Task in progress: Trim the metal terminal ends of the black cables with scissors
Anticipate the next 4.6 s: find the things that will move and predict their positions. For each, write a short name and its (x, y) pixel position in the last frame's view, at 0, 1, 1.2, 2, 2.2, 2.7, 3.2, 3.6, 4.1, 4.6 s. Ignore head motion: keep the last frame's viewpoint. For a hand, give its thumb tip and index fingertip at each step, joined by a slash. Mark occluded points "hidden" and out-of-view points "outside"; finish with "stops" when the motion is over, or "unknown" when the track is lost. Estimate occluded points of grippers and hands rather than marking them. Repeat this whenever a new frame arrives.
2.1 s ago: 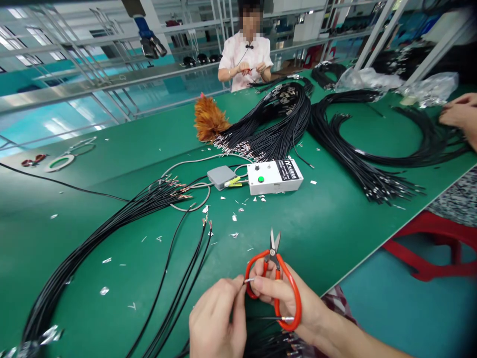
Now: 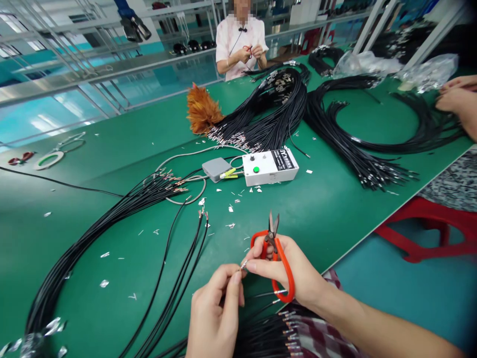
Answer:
red-handled scissors: (274, 253) (283, 249) (272, 265) (287, 260) (287, 284) (277, 283) (275, 280) (281, 283) (269, 283) (286, 267)
black cable with metal ends: (236, 273) (241, 276) (244, 282) (238, 275) (234, 269) (238, 271) (238, 270) (226, 271) (231, 274) (231, 278)
left hand: (241, 274)/(247, 288) (247, 275)/(252, 284) (251, 281)/(259, 289) (246, 272)/(249, 276) (243, 265)/(245, 272) (246, 267)/(248, 280) (246, 270)/(248, 284) (234, 266)/(235, 279) (238, 267)/(242, 280) (238, 273)/(242, 288)
right hand: (245, 266)/(255, 259) (260, 258)/(266, 257) (261, 267)/(259, 269) (264, 272)/(278, 267) (265, 298)/(292, 284) (254, 295)/(283, 288) (249, 296)/(282, 284) (258, 298)/(289, 285) (245, 299)/(277, 282) (261, 283)/(286, 275)

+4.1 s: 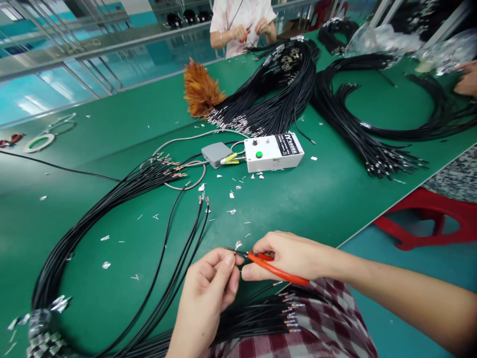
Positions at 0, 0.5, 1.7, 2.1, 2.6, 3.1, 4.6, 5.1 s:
red-handled scissors: (270, 266) (288, 251) (269, 296) (275, 265) (276, 224) (279, 235) (282, 235) (279, 240)
black cable with metal ends: (232, 258) (232, 261) (247, 295) (245, 267) (239, 253) (241, 258) stops
left hand: (240, 251)/(242, 264) (240, 257)/(243, 271) (263, 292)/(264, 292) (240, 275)/(251, 271) (246, 249)/(246, 256) (251, 254)/(249, 262) (252, 253)/(255, 248) (246, 254)/(247, 252)
right hand: (246, 282)/(278, 266) (262, 266)/(287, 259) (276, 283)/(277, 283) (270, 297)/(263, 273) (260, 226)/(266, 224) (250, 252)/(265, 242) (256, 243)/(268, 238) (252, 246)/(265, 240)

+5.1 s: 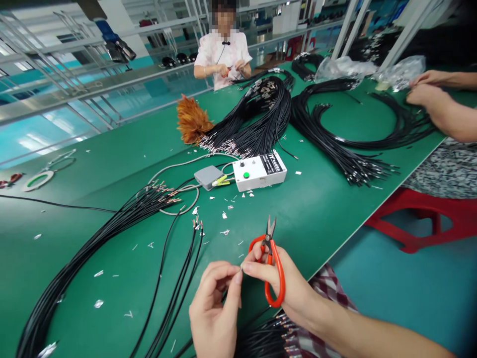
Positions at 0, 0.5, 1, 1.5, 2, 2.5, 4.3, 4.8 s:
red-handled scissors: (269, 259) (266, 259) (269, 257) (276, 312) (271, 311) (269, 309) (289, 237) (288, 238)
black cable with metal ends: (234, 279) (236, 282) (236, 273) (233, 269) (237, 271) (238, 268) (227, 272) (186, 292)
left hand: (240, 276)/(240, 275) (233, 269)/(233, 262) (236, 271)/(234, 271) (231, 266)/(230, 268) (237, 271)/(237, 276) (236, 271)/(239, 277) (237, 308)/(237, 287) (252, 322)/(264, 319)
right hand: (243, 267)/(257, 260) (243, 266)/(253, 260) (242, 263)/(256, 262) (260, 291)/(280, 356) (252, 284)/(273, 346) (251, 286)/(274, 341) (287, 215)/(281, 244) (281, 221)/(280, 246)

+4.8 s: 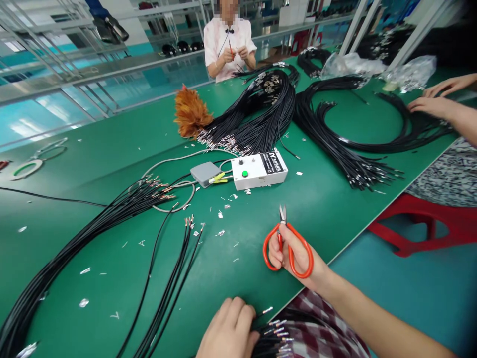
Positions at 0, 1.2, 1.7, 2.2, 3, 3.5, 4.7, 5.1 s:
red-handled scissors: (286, 243) (259, 277) (265, 279) (267, 279) (260, 273) (265, 271) (264, 272) (259, 269)
black cable with metal ends: (255, 317) (225, 299) (224, 296) (226, 298) (231, 297) (229, 296) (227, 295) (226, 291)
left hand: (244, 326)/(257, 323) (234, 294)/(238, 300) (235, 293)/(235, 298) (234, 296)/(239, 304) (240, 294)/(236, 305) (239, 292)/(235, 308) (236, 293)/(237, 300) (233, 285)/(236, 295)
right hand: (280, 224)/(277, 250) (237, 287)/(242, 286) (239, 291)/(246, 281) (237, 291)/(247, 284) (237, 284)/(241, 279) (238, 283)/(244, 277) (239, 287)/(247, 278) (231, 278)/(241, 271)

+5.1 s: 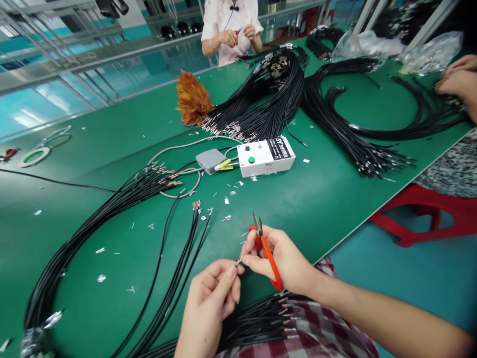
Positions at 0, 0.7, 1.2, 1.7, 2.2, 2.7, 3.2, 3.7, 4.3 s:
red-handled scissors: (265, 250) (270, 278) (272, 272) (271, 275) (281, 276) (266, 277) (266, 278) (276, 280) (271, 279)
black cable with metal ends: (234, 268) (228, 267) (231, 267) (232, 268) (220, 267) (226, 271) (226, 273) (230, 271) (235, 267)
left hand: (241, 263)/(243, 274) (234, 260)/(238, 271) (238, 263)/(239, 274) (239, 263)/(241, 274) (225, 260)/(232, 271) (230, 265)/(237, 279) (230, 269)/(233, 287) (237, 266)/(236, 279) (244, 265)/(237, 277)
right hand: (239, 258)/(248, 252) (245, 292)/(280, 282) (241, 287)/(276, 292) (241, 290)/(281, 285) (255, 288)/(291, 276) (239, 294)/(274, 279) (241, 295)/(273, 278) (252, 295)/(282, 281) (246, 290)/(281, 284)

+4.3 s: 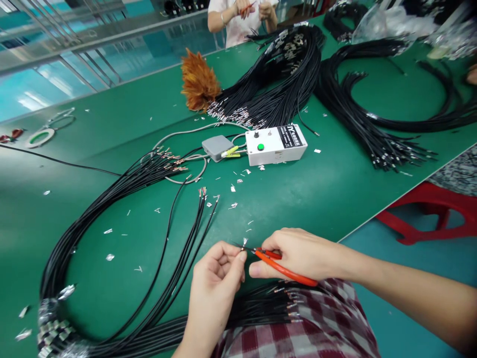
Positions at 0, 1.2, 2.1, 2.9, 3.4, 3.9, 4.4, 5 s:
red-handled scissors: (277, 266) (268, 234) (270, 236) (263, 288) (275, 251) (285, 235) (275, 229) (265, 239)
black cable with metal ends: (241, 253) (234, 252) (237, 253) (245, 280) (262, 289) (234, 260) (236, 249) (227, 247)
left hand: (251, 251)/(243, 262) (240, 247)/(238, 264) (243, 248)/(244, 261) (270, 278)/(257, 282) (274, 286)/(261, 301) (249, 253)/(249, 262) (242, 242)/(244, 252) (230, 242)/(225, 228)
right hand: (252, 275)/(287, 271) (236, 250)/(254, 241) (241, 250)/(258, 238) (271, 276)/(265, 275) (274, 292)/(269, 267) (271, 260)/(274, 244) (251, 233)/(262, 229) (238, 237)/(255, 236)

